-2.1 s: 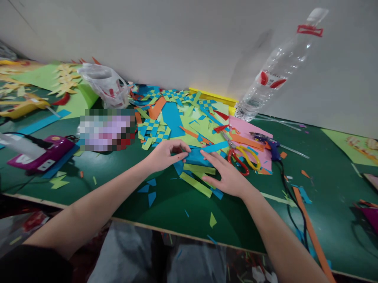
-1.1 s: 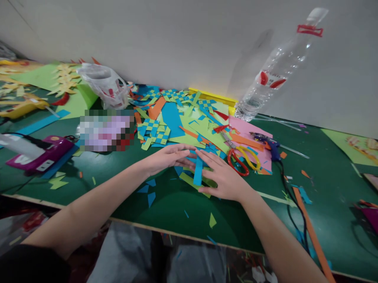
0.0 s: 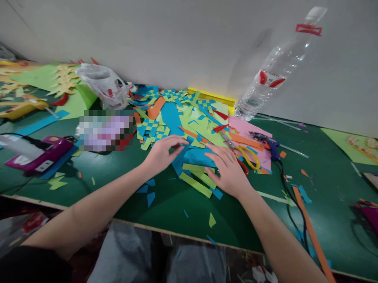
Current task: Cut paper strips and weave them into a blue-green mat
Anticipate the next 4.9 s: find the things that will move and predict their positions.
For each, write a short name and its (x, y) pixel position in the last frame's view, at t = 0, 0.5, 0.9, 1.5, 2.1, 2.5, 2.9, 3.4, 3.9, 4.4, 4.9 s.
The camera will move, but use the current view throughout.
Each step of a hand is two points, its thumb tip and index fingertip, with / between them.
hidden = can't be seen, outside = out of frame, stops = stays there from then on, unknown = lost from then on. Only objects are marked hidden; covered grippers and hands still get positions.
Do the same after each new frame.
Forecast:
blue paper strip: (198, 149) (200, 159) (200, 163) (200, 152) (200, 152) (200, 154) (200, 153) (200, 152) (200, 152) (201, 153) (206, 148)
left hand: (183, 146)/(188, 144) (190, 162)/(198, 157) (191, 167)/(201, 161) (189, 151)/(187, 146) (189, 151)/(187, 150) (190, 152)/(188, 151) (188, 151)/(187, 151) (188, 149)/(186, 149) (187, 148)/(186, 148) (188, 151)/(186, 149) (190, 153)/(189, 145)
right hand: (207, 168)/(203, 156) (203, 170)/(202, 155) (200, 173)/(200, 166) (214, 159)/(211, 157) (213, 160)/(212, 157) (211, 161)/(211, 157) (210, 162)/(211, 160) (213, 158)/(214, 156) (215, 158)/(215, 158) (217, 156)/(215, 156) (224, 152)/(223, 151)

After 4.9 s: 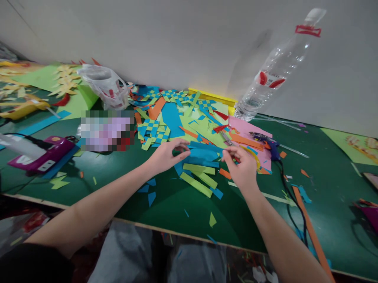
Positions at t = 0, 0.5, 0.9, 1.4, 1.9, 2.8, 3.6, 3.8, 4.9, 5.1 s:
blue paper strip: (206, 148) (214, 146) (213, 144) (213, 142) (209, 153) (204, 156) (201, 156) hidden hidden hidden
blue paper strip: hidden (183, 145) (183, 145) (183, 145) (183, 145) (185, 147) (199, 136) (198, 147) (191, 158) (192, 157)
folded green paper strip: (199, 169) (201, 170) (202, 168) (190, 152) (187, 159) stops
left hand: (190, 153)/(190, 145) (192, 171)/(193, 167) (191, 169)/(190, 168) (184, 152)/(185, 151) (183, 151)/(177, 153) (176, 145)/(175, 150) (184, 144)/(183, 150) (188, 150)/(186, 157) (191, 162)/(192, 151) (190, 159)/(189, 152)
right hand: (225, 152)/(224, 151) (230, 149)/(229, 150) (231, 149)/(231, 149) (232, 149)/(231, 149) (224, 154)/(225, 158) (216, 159)/(216, 154) (209, 167)/(205, 152) (203, 175)/(199, 153) (206, 169)/(203, 162) (209, 165)/(206, 154)

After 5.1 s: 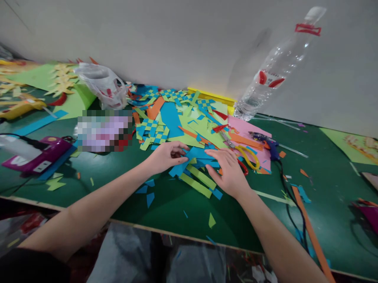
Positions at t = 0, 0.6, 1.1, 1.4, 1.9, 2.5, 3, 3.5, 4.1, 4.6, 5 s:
blue paper strip: (190, 158) (197, 163) (201, 156) (200, 156) (201, 156) (200, 155) (200, 155) (204, 153) (210, 147) (216, 145) (213, 142)
folded green paper strip: (188, 161) (188, 161) (188, 161) (188, 161) (188, 161) (188, 161) (188, 161) (186, 160) (180, 158) (183, 151) (182, 153)
left hand: (189, 159)/(188, 152) (194, 168)/(199, 161) (192, 159)/(190, 154) (192, 159)/(191, 155) (192, 159)/(190, 157) (190, 154)/(190, 154) (189, 154)/(188, 154) (189, 162)/(188, 154) (185, 157)/(184, 157) (185, 152)/(184, 154) (183, 146)/(185, 152)
right hand: (208, 166)/(205, 154) (202, 168)/(201, 165) (210, 160)/(211, 159) (210, 161)/(211, 160) (207, 163)/(213, 160) (211, 160)/(211, 156) (211, 161)/(210, 160) (221, 153)/(221, 151) (227, 150)/(227, 147) (229, 150)/(228, 145) (234, 149)/(227, 146)

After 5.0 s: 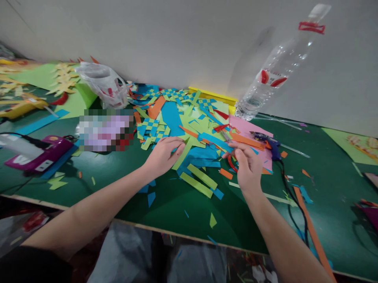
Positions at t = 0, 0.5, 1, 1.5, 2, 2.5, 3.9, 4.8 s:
blue paper strip: (215, 141) (213, 144) (214, 142) (218, 137) (220, 138) (220, 138) (231, 137) (214, 169)
folded green paper strip: (183, 153) (186, 142) (184, 139) (186, 136) (191, 134) (192, 132) (190, 161) (197, 180)
left hand: (184, 146)/(186, 151) (187, 149)/(184, 149) (178, 146)/(180, 148) (187, 153)/(183, 147) (188, 150)/(185, 148) (185, 146)/(183, 144) (184, 142)/(183, 152) (194, 159)/(191, 170)
right hand: (236, 149)/(228, 146) (224, 152)/(229, 146) (224, 151)/(227, 151) (227, 150)/(227, 152) (228, 150)/(228, 152) (229, 150)/(232, 150) (242, 143)/(241, 151) (227, 152)/(225, 161)

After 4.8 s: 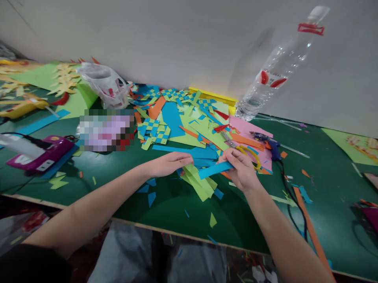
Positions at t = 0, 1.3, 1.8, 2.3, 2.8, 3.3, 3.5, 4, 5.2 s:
blue paper strip: (214, 169) (214, 174) (213, 172) (214, 172) (216, 170) (210, 173) (204, 175) (203, 170) (204, 171)
folded green paper strip: (197, 180) (201, 177) (199, 170) (200, 170) (202, 172) (199, 176) (202, 181) (201, 178) (202, 157)
left hand: (194, 160)/(191, 170) (195, 173)/(194, 175) (194, 176)/(195, 171) (193, 168)/(194, 164) (193, 166)/(194, 163) (195, 164)/(194, 165) (195, 166)/(195, 166) (194, 164)/(195, 160) (193, 157)/(187, 154)
right hand: (227, 153)/(225, 161) (224, 153)/(222, 161) (224, 153)/(221, 158) (223, 153)/(220, 159) (225, 152)/(221, 157) (219, 158)/(216, 159) (213, 166)/(209, 162) (209, 169)/(208, 156) (213, 160)/(209, 157)

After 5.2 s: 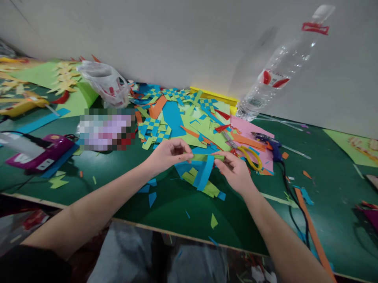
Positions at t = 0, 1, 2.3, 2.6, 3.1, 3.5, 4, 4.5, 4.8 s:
blue paper strip: (205, 171) (206, 178) (189, 166) (187, 164) (185, 172) (181, 177) (182, 177) (186, 179) (187, 177)
folded green paper strip: (204, 157) (199, 162) (213, 155) (210, 156) (205, 166) (207, 173) (206, 178) (209, 179) (211, 179)
left hand: (194, 157)/(188, 154) (198, 174)/(199, 171) (193, 155)/(199, 142) (195, 155)/(198, 150) (197, 163)/(201, 153) (197, 164)/(199, 161) (198, 169)/(201, 162) (199, 165)/(205, 161) (199, 168)/(197, 172)
right hand: (215, 160)/(211, 157) (213, 167)/(212, 167) (224, 157)/(224, 161) (219, 160)/(219, 163) (209, 167)/(207, 158) (207, 172)/(202, 165) stops

